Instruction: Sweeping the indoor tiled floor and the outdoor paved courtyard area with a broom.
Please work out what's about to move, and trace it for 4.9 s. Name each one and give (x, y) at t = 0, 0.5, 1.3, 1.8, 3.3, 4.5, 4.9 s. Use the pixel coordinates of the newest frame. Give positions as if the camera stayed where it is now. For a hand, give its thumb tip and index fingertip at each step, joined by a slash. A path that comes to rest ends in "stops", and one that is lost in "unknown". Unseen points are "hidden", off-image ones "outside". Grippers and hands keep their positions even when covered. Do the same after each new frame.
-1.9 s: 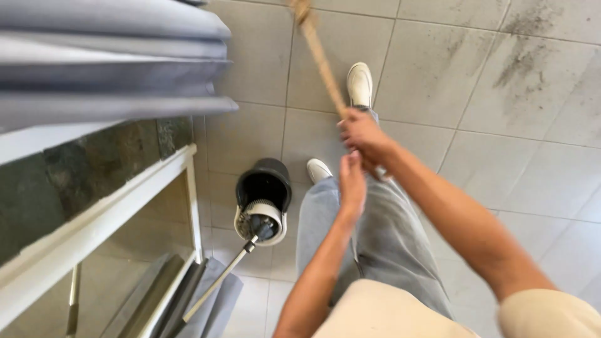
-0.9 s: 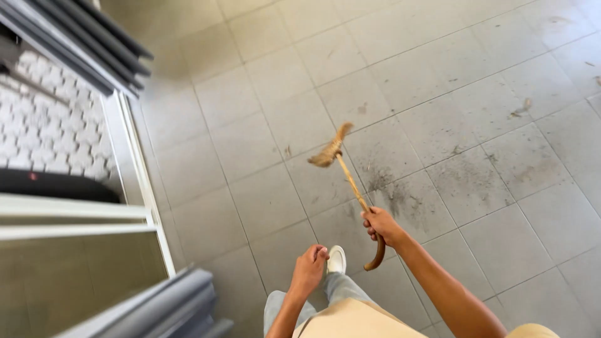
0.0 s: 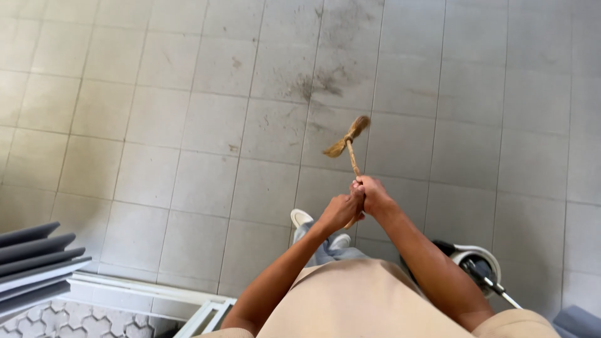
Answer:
soft grass broom with curved wooden handle: (353, 160) (372, 220) (347, 182) (300, 166) (361, 119) (403, 53) (379, 50)
left hand: (365, 194)/(363, 219) (372, 256)/(369, 266) (332, 218)/(332, 232) (297, 193)/(295, 205) (364, 134)/(366, 144) (417, 76)/(417, 86) (397, 53)/(399, 67)
right hand: (356, 181)/(353, 186) (371, 242)/(370, 246) (341, 211)/(349, 209) (301, 184)/(304, 182) (362, 139)/(358, 141) (410, 72)/(412, 75) (387, 74)/(384, 77)

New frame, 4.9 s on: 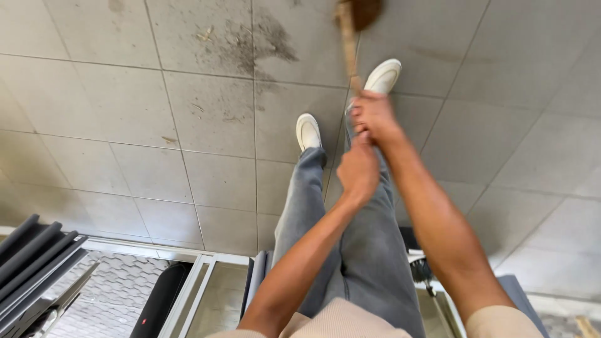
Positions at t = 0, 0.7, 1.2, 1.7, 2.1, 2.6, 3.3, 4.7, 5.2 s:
soft grass broom with curved wooden handle: (350, 49) outside outside outside hidden hidden hidden hidden hidden
left hand: (369, 132)/(374, 152) outside/(599, 41) outside outside unknown
right hand: (372, 89)/(362, 103) outside outside outside unknown

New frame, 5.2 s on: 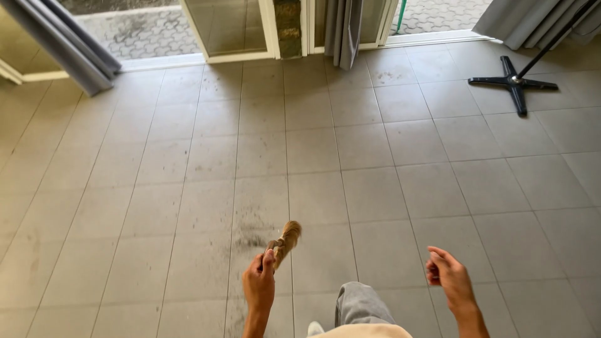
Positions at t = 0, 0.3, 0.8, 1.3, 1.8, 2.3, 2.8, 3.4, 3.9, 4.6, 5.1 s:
soft grass broom with curved wooden handle: (280, 246) (297, 166) (298, 69) (298, 21) (289, 39) (294, 43) (294, 43) (294, 43) hidden hidden hidden
left hand: (268, 252)/(275, 264) (276, 134)/(284, 143) (279, 19)/(281, 32) outside outside outside outside (253, 23)/(251, 33) (195, 17)/(196, 26) (123, 40)/(130, 44) (42, 11)/(45, 14)
right hand: (434, 256)/(427, 250) (416, 152)/(412, 151) (312, 29)/(309, 22) outside outside (293, 5)/(296, 7) (285, 15)/(286, 19) (250, 5)/(248, 10) (208, 11)/(206, 15) (120, 10)/(120, 16) outside

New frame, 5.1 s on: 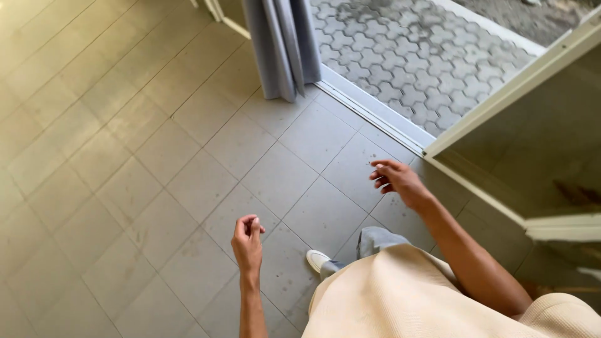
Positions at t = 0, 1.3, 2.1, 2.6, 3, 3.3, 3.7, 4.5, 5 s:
left hand: (259, 219)/(261, 221) outside outside outside outside outside outside outside outside
right hand: (379, 165)/(372, 164) outside outside outside outside outside outside outside outside

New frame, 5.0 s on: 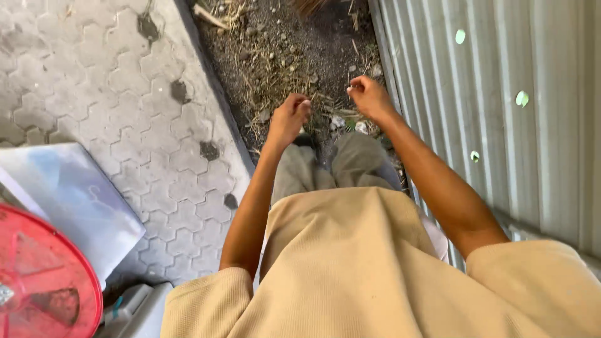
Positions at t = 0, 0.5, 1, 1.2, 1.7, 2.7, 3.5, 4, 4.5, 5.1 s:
stick broom with pink binding: (308, 7) (308, 7) outside outside (285, 74) (343, 305) outside outside outside outside
left hand: (308, 98)/(307, 96) outside/(314, 5) outside (341, 0)/(340, 11) (276, 131)/(278, 127) (379, 336)/(365, 321) outside outside outside outside
right hand: (353, 86)/(353, 81) outside outside outside (273, 83)/(281, 89) outside outside outside outside outside

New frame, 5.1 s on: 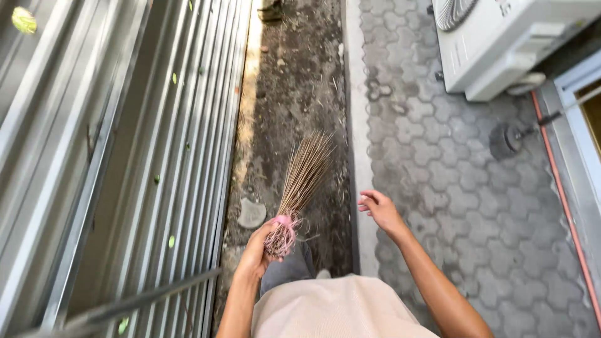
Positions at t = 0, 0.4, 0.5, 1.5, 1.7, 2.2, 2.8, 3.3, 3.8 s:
stick broom with pink binding: (295, 197) (279, 56) (282, 35) outside outside outside outside outside outside
left hand: (275, 223)/(281, 217) (272, 65)/(271, 73) (274, 46)/(273, 55) outside outside outside outside outside outside
right hand: (364, 199)/(361, 194) (333, 68)/(331, 68) (336, 54)/(333, 54) outside outside outside outside outside outside

